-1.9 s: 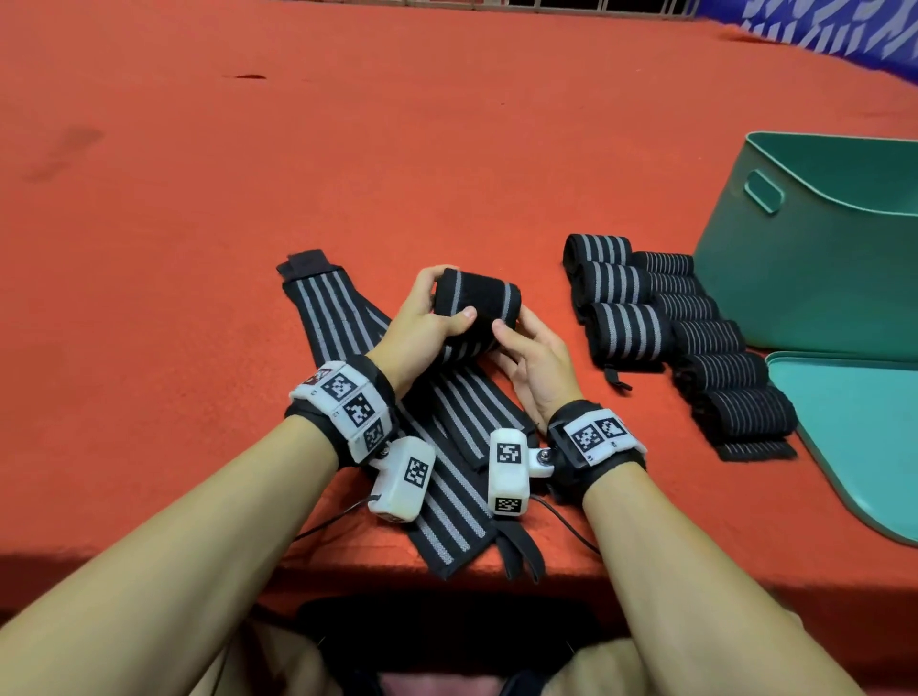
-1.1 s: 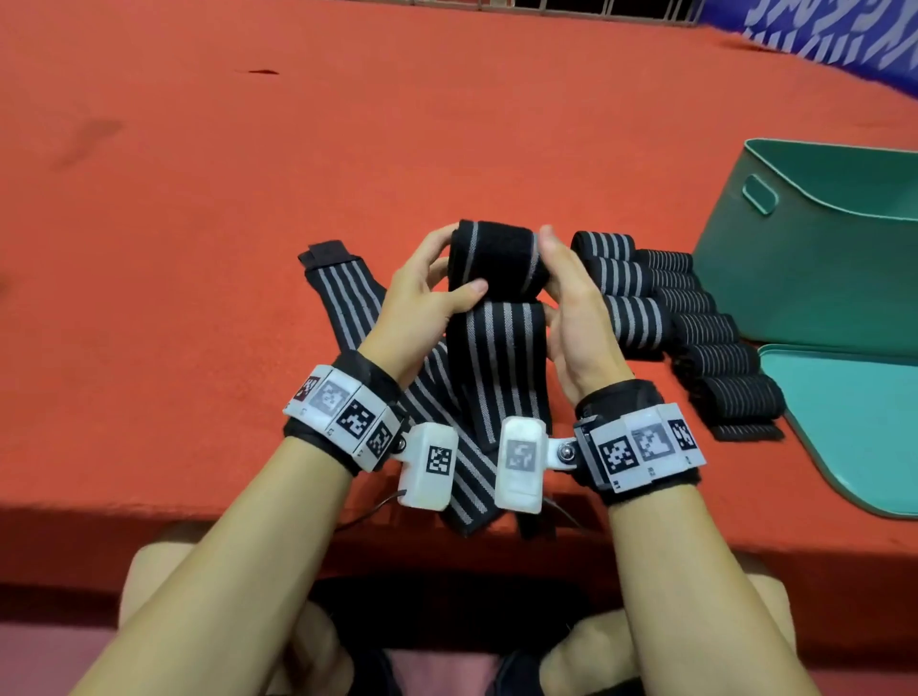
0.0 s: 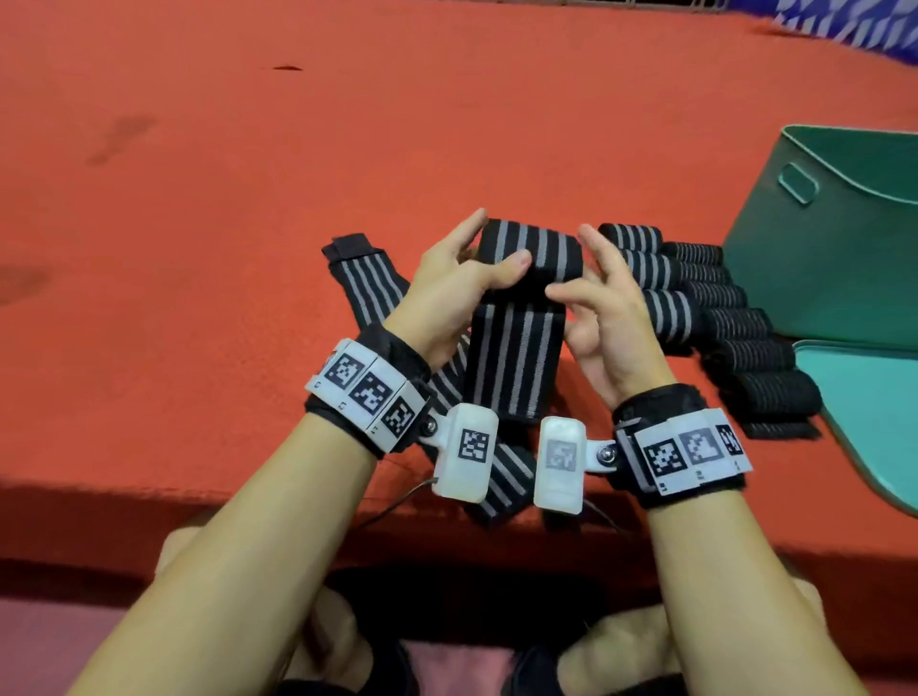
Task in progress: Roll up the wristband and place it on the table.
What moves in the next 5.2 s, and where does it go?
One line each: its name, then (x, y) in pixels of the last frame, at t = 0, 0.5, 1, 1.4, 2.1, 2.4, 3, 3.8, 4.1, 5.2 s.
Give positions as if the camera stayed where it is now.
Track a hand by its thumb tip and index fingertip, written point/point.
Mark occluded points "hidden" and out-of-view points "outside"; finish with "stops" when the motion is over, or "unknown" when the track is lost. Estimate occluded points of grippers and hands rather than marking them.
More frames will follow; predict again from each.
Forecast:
black wristband with gray stripes: (524, 287) (544, 297) (545, 324) (594, 327) (717, 368) (698, 365) (678, 358) stops
black wristband with gray stripes: (376, 294) (376, 294) (376, 294) (376, 294) (376, 294) (376, 294) (376, 294) (415, 281) (451, 278) (476, 273)
left hand: (528, 262)/(500, 224) (540, 259)/(552, 271) (534, 315)/(538, 281) (578, 322)/(570, 304) (712, 356)/(666, 346) (692, 360)/(637, 329) (345, 266)/(337, 267) (402, 152)/(415, 156) (446, 144)/(459, 119) (418, 50)/(419, 61)
right hand: (547, 288)/(561, 238) (552, 307)/(565, 257) (563, 302)/(557, 289) (596, 331)/(600, 301) (697, 348)/(719, 325) (701, 352)/(684, 340) (399, 283)/(417, 263) (432, 183)/(441, 150) (498, 156)/(507, 163) (593, 45)/(586, 47)

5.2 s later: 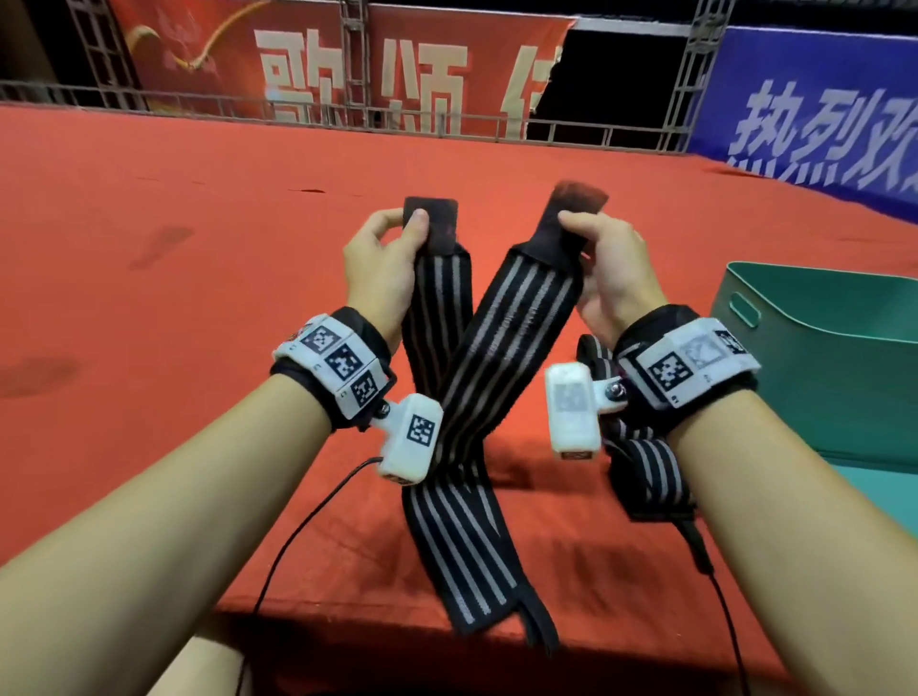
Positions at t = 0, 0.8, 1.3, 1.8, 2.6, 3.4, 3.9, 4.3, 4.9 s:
black wristband with gray stripes: (462, 395) (462, 354) (459, 359) (455, 363) (452, 341) (456, 364) (459, 383) (477, 396) (474, 403)
left hand: (423, 218)/(424, 224) (450, 194)/(453, 196) (437, 206)/(440, 209) (457, 250)/(467, 249) (444, 172)/(462, 182) (458, 239)/(466, 229) (480, 268)/(480, 271) (480, 287)/(490, 302) (481, 312)/(485, 297)
right hand: (555, 220)/(550, 221) (503, 222)/(486, 160) (524, 222)/(536, 175) (474, 267)/(482, 248) (462, 238)/(466, 241) (480, 274)/(473, 246) (497, 271)/(495, 255) (503, 298)/(495, 283) (506, 316)/(499, 301)

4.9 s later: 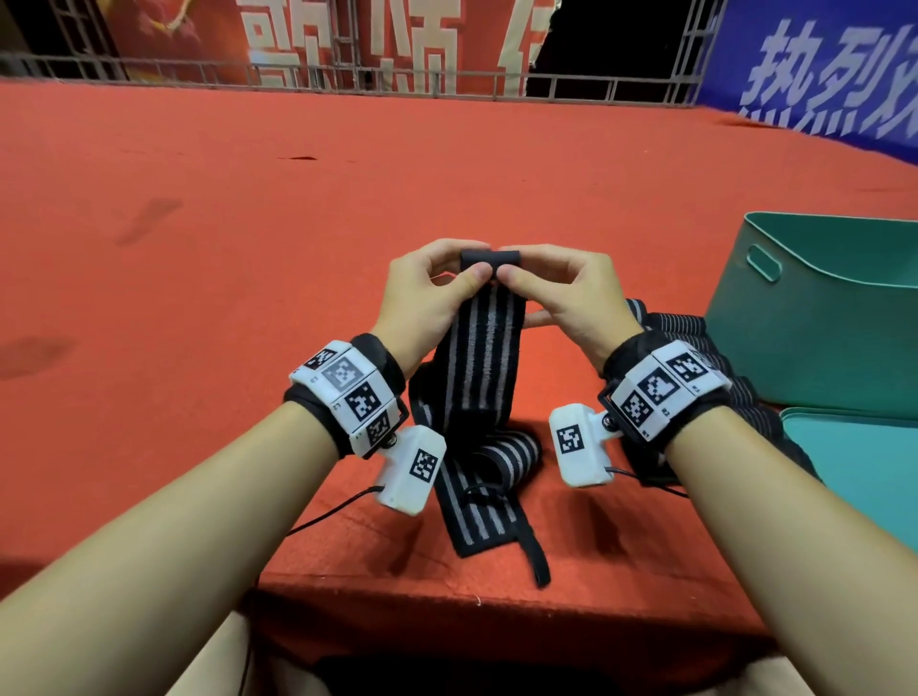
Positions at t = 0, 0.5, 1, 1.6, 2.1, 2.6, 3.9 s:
black wristband with gray stripes: (478, 366) (505, 371) (508, 360) (509, 379) (494, 373) (502, 369) (503, 375)
left hand: (482, 270)/(486, 254) (519, 278)/(518, 297) (515, 314)/(501, 273) (522, 309)/(525, 328) (500, 323)/(479, 283) (486, 323)/(484, 296) (490, 323)/(498, 312)
right hand: (509, 274)/(502, 258) (528, 306)/(532, 284) (530, 325)/(534, 288) (538, 353)/(541, 329) (521, 330)/(511, 325) (527, 333)/(542, 295) (534, 326)/(529, 302)

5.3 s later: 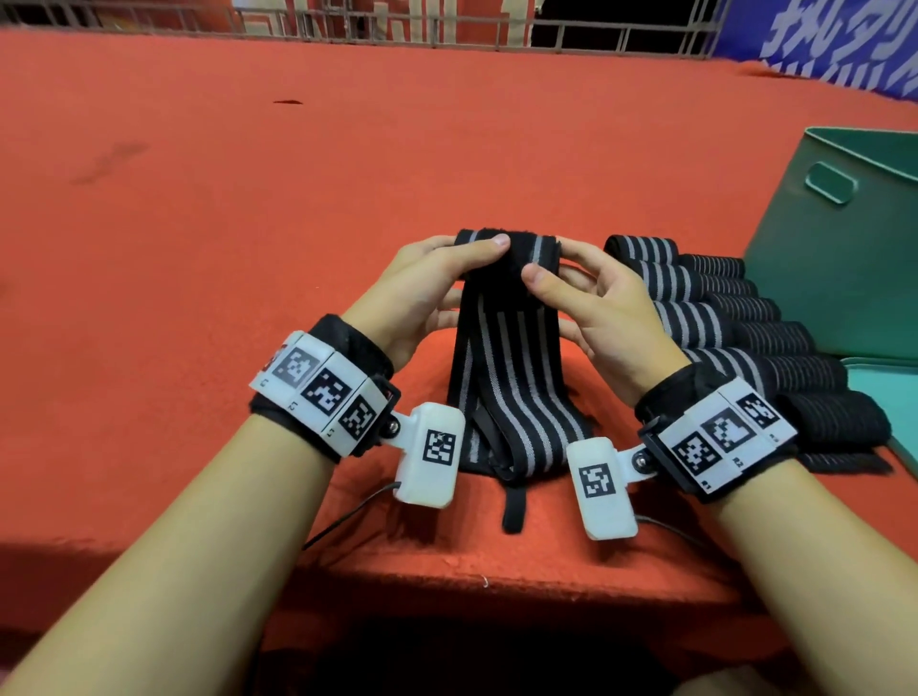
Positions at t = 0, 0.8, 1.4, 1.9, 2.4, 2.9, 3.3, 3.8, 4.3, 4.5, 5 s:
black wristband with gray stripes: (508, 327) (511, 324) (515, 312) (511, 296) (503, 303) (501, 297) (522, 281) (511, 294) (522, 296) (521, 299) (521, 286)
left hand: (507, 244)/(504, 252) (507, 267)/(508, 242) (510, 274)/(511, 233) (486, 238)/(506, 239) (494, 220)/(467, 198) (497, 241)/(453, 210) (510, 266)/(512, 261) (502, 275)/(503, 246) (511, 304)/(501, 254) (518, 289)/(514, 273) (510, 274)/(507, 255)
right hand: (530, 276)/(535, 250) (530, 285)/(530, 260) (531, 220)/(525, 245) (523, 259)/(517, 239) (517, 263)/(539, 243) (513, 291)/(505, 254) (534, 316)/(557, 225) (545, 248)/(524, 247) (527, 307)/(522, 282) (532, 300)/(525, 292) (526, 271)/(541, 245)

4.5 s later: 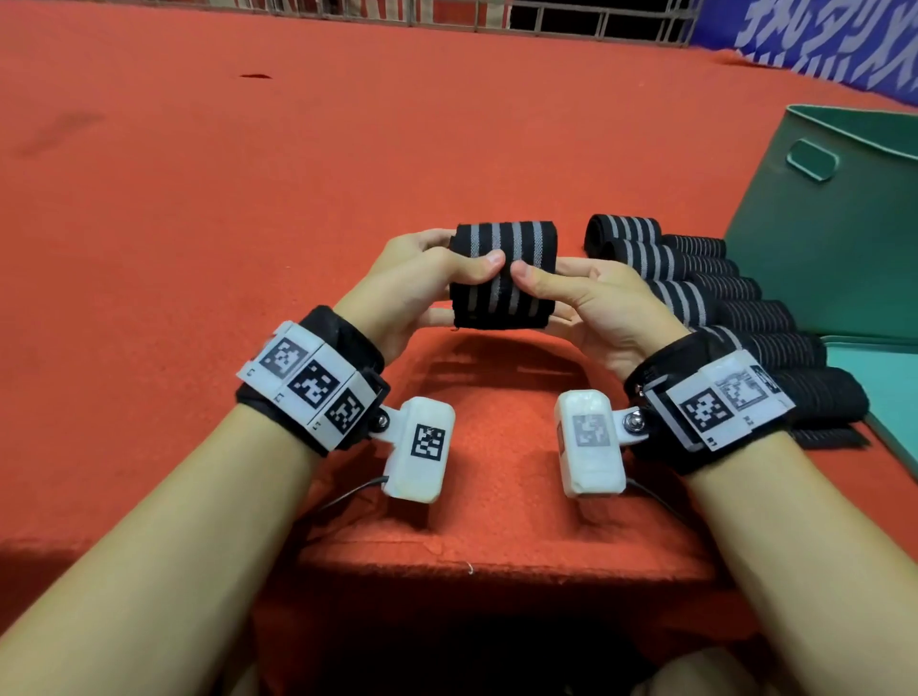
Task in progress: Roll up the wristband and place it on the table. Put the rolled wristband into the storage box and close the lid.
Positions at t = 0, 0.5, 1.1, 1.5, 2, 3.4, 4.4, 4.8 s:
black wristband with gray stripes: (503, 274) (503, 261) (522, 275) (652, 309) (722, 428) (736, 482) stops
left hand: (500, 263)/(496, 248) (493, 246)/(489, 228) (522, 279)/(514, 280) (681, 282)/(661, 319) (781, 436)/(705, 438) (614, 212)/(606, 202) (649, 166)/(630, 180) (624, 220)/(596, 209)
right hand: (515, 274)/(508, 267) (509, 243)/(525, 217) (528, 246)/(532, 283) (672, 260)/(664, 284) (731, 397)/(757, 391) (637, 233)/(640, 225) (717, 212)/(701, 226) (669, 243)/(644, 240)

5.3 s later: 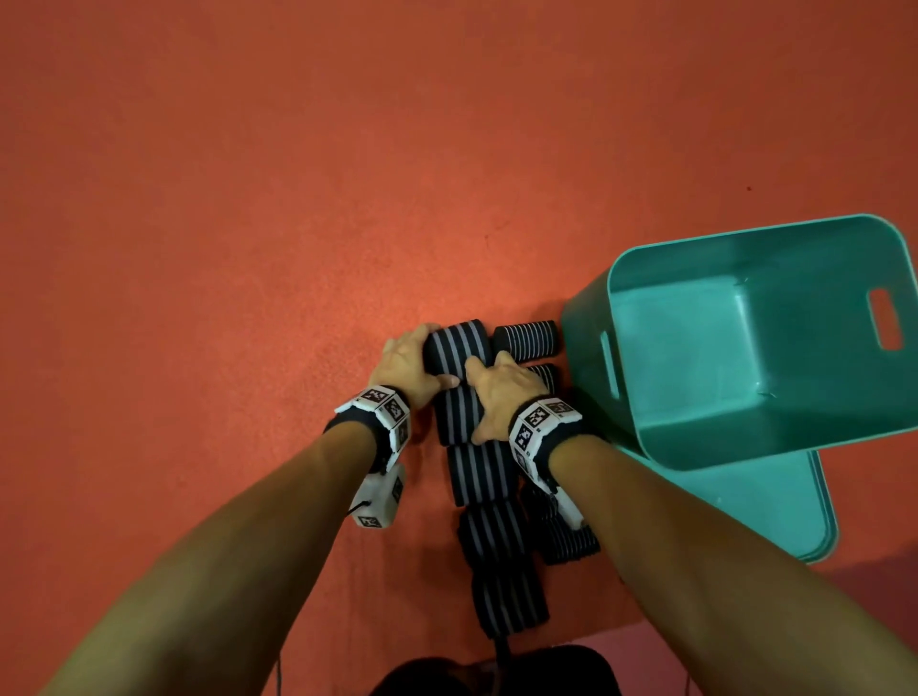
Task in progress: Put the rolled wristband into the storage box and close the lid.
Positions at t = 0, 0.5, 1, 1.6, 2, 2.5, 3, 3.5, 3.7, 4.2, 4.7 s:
rolled black striped wristband: (458, 347) (418, 351) (389, 302) (706, 276) (655, 316) (603, 324) (619, 316) (617, 309) (615, 306) (630, 321) (651, 342)
rolled black striped wristband: (460, 412) (448, 409) (457, 351) (800, 292) (721, 311) (665, 317) (659, 311) (659, 297) (662, 295) (683, 310) (714, 334)
left hand: (454, 378)/(435, 329) (416, 379)/(394, 345) (390, 327)/(351, 271) (697, 298)/(672, 225) (653, 327)/(628, 282) (592, 328)/(570, 316) (660, 335)/(595, 289) (673, 330)/(637, 322) (669, 321)/(639, 297) (664, 265)/(693, 261) (473, 381)/(469, 363)
right hand: (477, 444)/(475, 382) (454, 438)/(453, 383) (460, 357)/(469, 304) (797, 296)/(809, 267) (734, 305)/(731, 287) (682, 315)/(679, 301) (680, 313)/(687, 279) (659, 315)/(693, 273) (655, 301)/(663, 280) (700, 258)/(675, 271) (514, 410)/(501, 420)

